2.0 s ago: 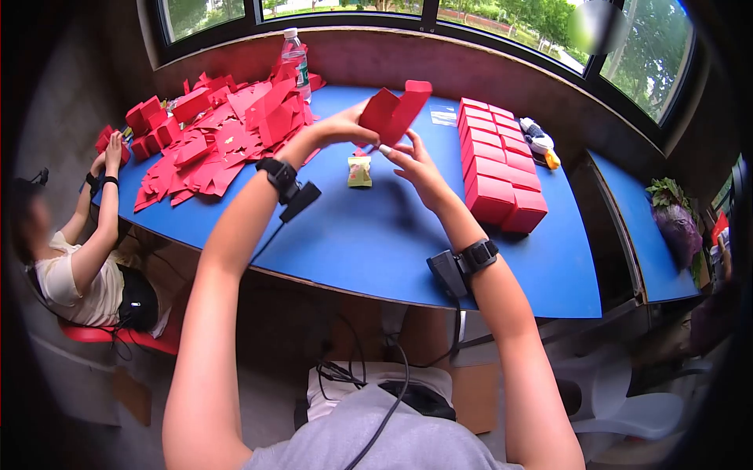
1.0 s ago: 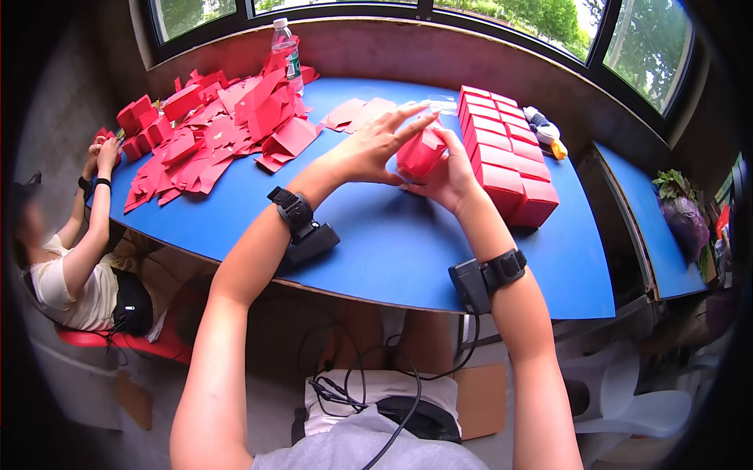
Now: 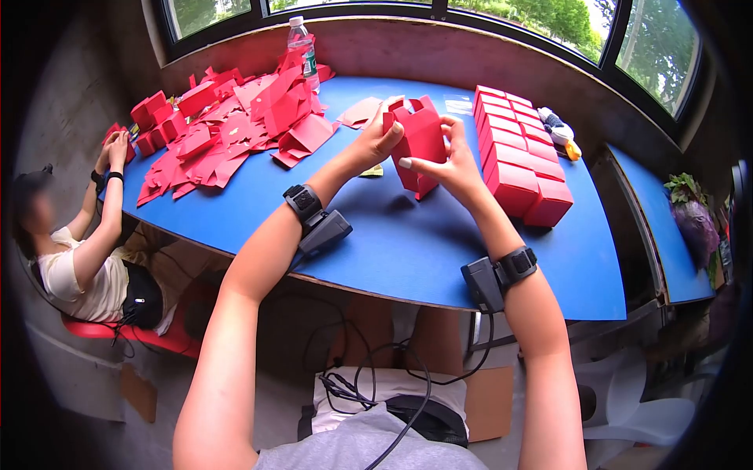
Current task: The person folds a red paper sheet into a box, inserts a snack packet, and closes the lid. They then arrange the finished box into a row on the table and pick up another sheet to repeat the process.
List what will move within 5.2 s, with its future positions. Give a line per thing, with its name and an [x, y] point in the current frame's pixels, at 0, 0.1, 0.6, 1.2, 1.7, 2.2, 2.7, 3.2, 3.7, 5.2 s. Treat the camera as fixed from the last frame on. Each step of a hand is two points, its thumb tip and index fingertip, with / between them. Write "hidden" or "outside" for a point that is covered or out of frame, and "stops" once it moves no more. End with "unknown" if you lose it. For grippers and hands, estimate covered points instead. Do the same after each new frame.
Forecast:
left hand: [399, 122]/[404, 102] [389, 106]/[403, 106] [411, 117]/[420, 103] [402, 120]/[428, 107] [405, 132]/[431, 114] [424, 129]/[432, 114] [402, 119]/[405, 115] [404, 124]/[423, 108] [424, 146]/[423, 114] [422, 128]/[431, 101]
right hand: [404, 160]/[435, 117] [406, 159]/[439, 117] [397, 172]/[419, 122] [399, 168]/[426, 123] [402, 168]/[419, 125] [405, 153]/[454, 124] [401, 161]/[419, 120] [405, 161]/[430, 121] [405, 163]/[429, 107] [409, 160]/[431, 110]

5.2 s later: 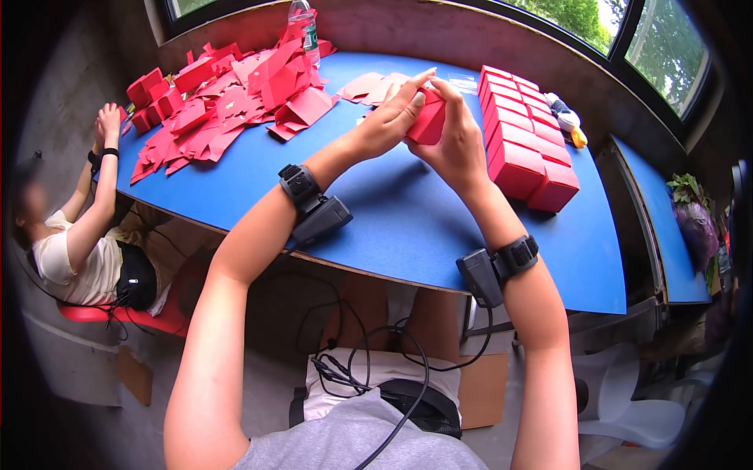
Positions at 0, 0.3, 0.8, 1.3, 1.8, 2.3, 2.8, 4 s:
red paper box: [427, 119] [422, 115] [424, 116] [425, 116] [419, 121] [443, 120] [433, 115] [424, 130]
left hand: [426, 99]/[436, 74] [410, 93]/[417, 73] [413, 95]/[418, 75] unknown
right hand: [411, 134]/[437, 81] [407, 134]/[438, 78] [407, 134]/[440, 80] [408, 135]/[440, 78] [425, 105]/[461, 83] [475, 102]/[447, 105] [475, 99]/[445, 108] [449, 109]/[411, 136]

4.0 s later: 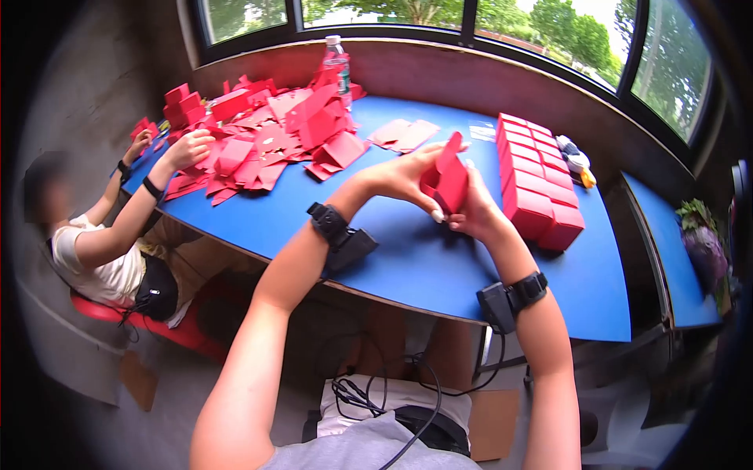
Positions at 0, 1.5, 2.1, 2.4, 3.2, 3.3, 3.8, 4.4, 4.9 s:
red paper box: [447, 179] [441, 187] [442, 182] [437, 182] [437, 185] [437, 183] [435, 192] [439, 180] [440, 180]
yellow-green snack packet: hidden [393, 178] [399, 173] [425, 149] [436, 186] [434, 187] hidden hidden hidden
left hand: [438, 222]/[468, 149] [394, 181]/[404, 148] [400, 172]/[407, 154] [414, 131]/[419, 119] [437, 166]/[450, 141] [439, 168]/[451, 142] [444, 184]/[423, 183] [424, 145]/[421, 134] [431, 158]/[429, 138]
right hand: [470, 159]/[435, 183] [427, 200]/[448, 159] [427, 203]/[445, 158] [426, 203]/[442, 155] [422, 202]/[451, 140] [421, 202]/[448, 141] [419, 202]/[450, 149] [441, 188]/[472, 150] [446, 171]/[445, 160]

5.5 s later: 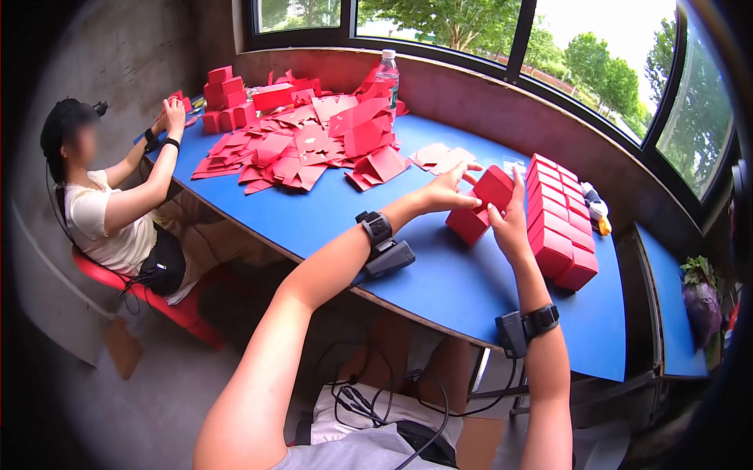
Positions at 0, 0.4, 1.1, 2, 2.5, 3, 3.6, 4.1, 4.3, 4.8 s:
red paper box: [478, 209] [471, 216] [474, 217] [473, 216] [475, 216] [514, 159] [520, 162] stops
left hand: [478, 205]/[480, 166] [469, 193]/[483, 182] [480, 202]/[484, 193] [480, 202]/[473, 197] [467, 217]/[480, 205] [510, 160]/[508, 139] [516, 161]/[520, 146] [490, 157]/[489, 132] [417, 136]/[411, 120] [385, 162]/[381, 150]
right hand: [490, 203]/[512, 166] [471, 209]/[474, 187] [469, 220]/[496, 178] [471, 217]/[503, 176] [471, 220]/[499, 183] [476, 208]/[499, 193] [475, 219]/[491, 193] [477, 221]/[486, 195] [475, 221]/[480, 201] [479, 223]/[482, 208]

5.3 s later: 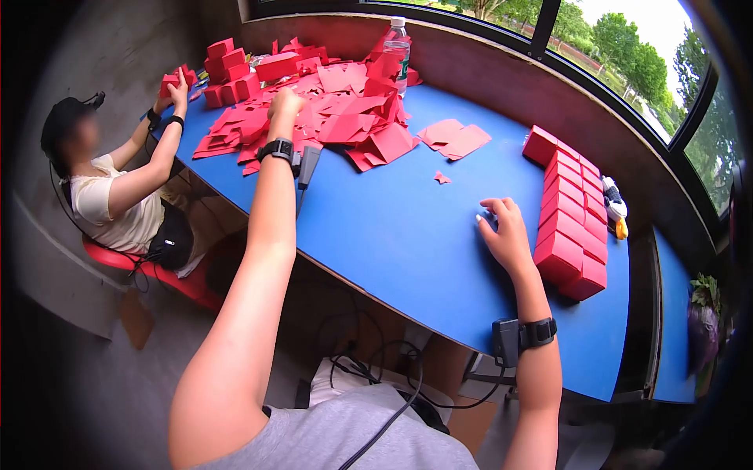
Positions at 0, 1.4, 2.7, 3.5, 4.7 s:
bunch of flat red paper sheets: [268, 121] [254, 124] [290, 35] [352, 114] [352, 114]
left hand: [300, 104]/[290, 101] [229, 120]/[221, 127] [271, 44]/[274, 53] [323, 123]/[317, 101] [507, 155]/[490, 164]
right hand: [482, 220]/[486, 206] [478, 226]/[480, 212] [478, 226]/[481, 213] [478, 227]/[481, 215] [485, 197]/[514, 175]

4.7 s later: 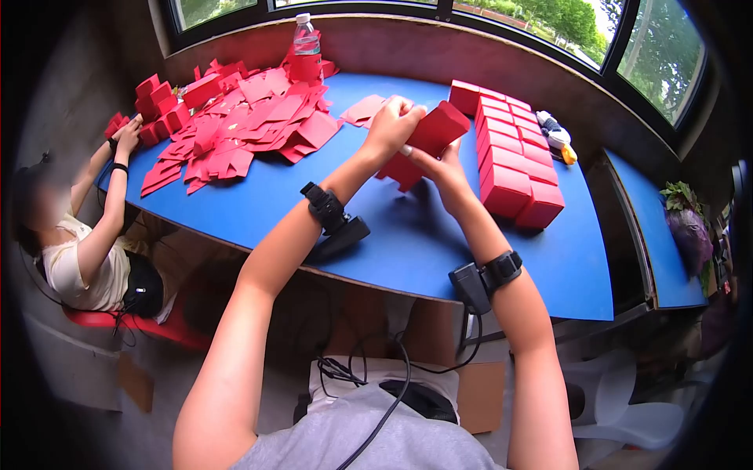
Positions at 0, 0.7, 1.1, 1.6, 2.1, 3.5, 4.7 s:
red paper box sheet: [424, 143] [436, 152] [419, 122] [416, 143] [418, 152] stops
left hand: [423, 107]/[410, 121] [417, 183]/[439, 117] [421, 151]/[412, 113] [422, 148]/[424, 103] [419, 139]/[424, 125] [414, 135]/[402, 130] [406, 111]/[411, 110]
right hand: [407, 147]/[434, 123] [453, 134]/[426, 132] [453, 127]/[455, 114] [419, 145]/[439, 104] [421, 150]/[438, 117] [421, 144]/[448, 121] [408, 158]/[420, 119]

